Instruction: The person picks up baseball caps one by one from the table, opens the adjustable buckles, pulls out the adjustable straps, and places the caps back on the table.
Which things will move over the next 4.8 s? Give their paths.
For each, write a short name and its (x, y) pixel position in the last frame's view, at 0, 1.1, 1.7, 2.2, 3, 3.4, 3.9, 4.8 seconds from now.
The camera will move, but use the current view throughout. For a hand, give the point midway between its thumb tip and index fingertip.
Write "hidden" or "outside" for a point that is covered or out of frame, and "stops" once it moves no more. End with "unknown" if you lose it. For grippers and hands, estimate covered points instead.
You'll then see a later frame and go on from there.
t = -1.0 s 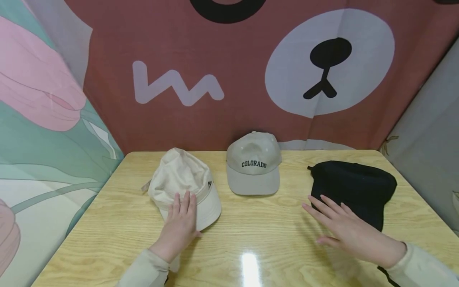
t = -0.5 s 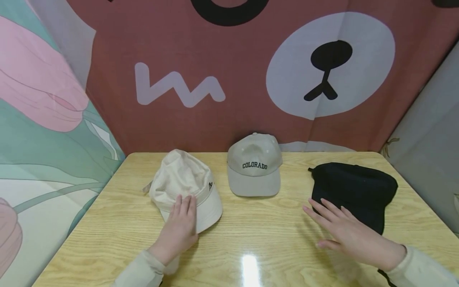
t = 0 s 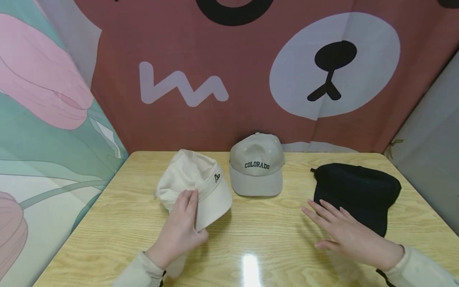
cream baseball cap: (193, 187) (208, 183) (219, 192) (226, 198) (228, 193) (225, 184) (221, 176) (222, 168)
left hand: (200, 210) (191, 190) (193, 189) (194, 188) (186, 179) (177, 176) (172, 178) (170, 187)
right hand: (310, 229) (305, 225) (297, 213) (284, 194) (278, 181) (279, 185) (275, 189) (268, 199)

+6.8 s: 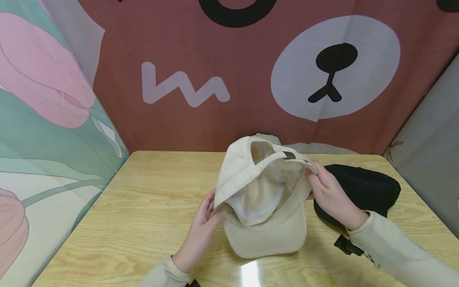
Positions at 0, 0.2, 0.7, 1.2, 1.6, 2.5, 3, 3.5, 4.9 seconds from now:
cream baseball cap: (263, 193) (264, 195) (259, 191) (258, 189) (256, 183) (256, 183) (261, 186) (265, 189) (276, 198)
left hand: (223, 200) (223, 197) (216, 186) (215, 185) (212, 182) (219, 183) (230, 189) (232, 191) (260, 161)
right hand: (304, 163) (303, 161) (305, 157) (298, 159) (294, 148) (285, 155) (284, 152) (288, 151) (284, 153)

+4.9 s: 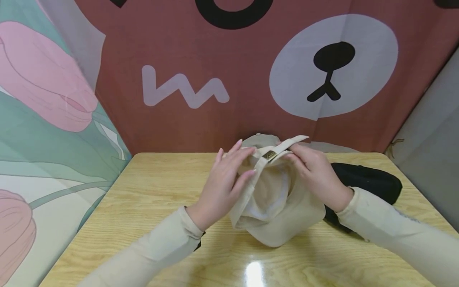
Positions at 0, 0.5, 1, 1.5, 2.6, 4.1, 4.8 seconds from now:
cream baseball cap: (273, 197) (274, 200) (271, 203) (269, 208) (272, 203) (262, 201) (267, 205)
left hand: (257, 161) (268, 163) (271, 173) (269, 180) (263, 172) (254, 153) (256, 154)
right hand: (282, 153) (281, 157) (275, 160) (273, 163) (276, 155) (275, 154) (278, 153)

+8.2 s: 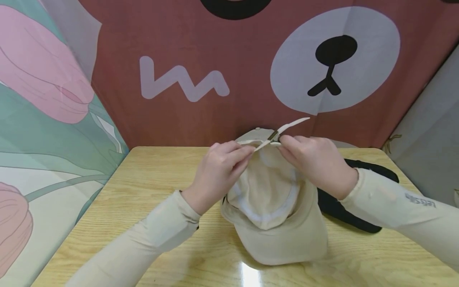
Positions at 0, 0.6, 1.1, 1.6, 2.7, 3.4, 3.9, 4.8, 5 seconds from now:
cream baseball cap: (273, 202) (275, 200) (273, 203) (276, 205) (278, 204) (277, 207) stops
right hand: (289, 148) (290, 149) (288, 151) (289, 150) (292, 154) stops

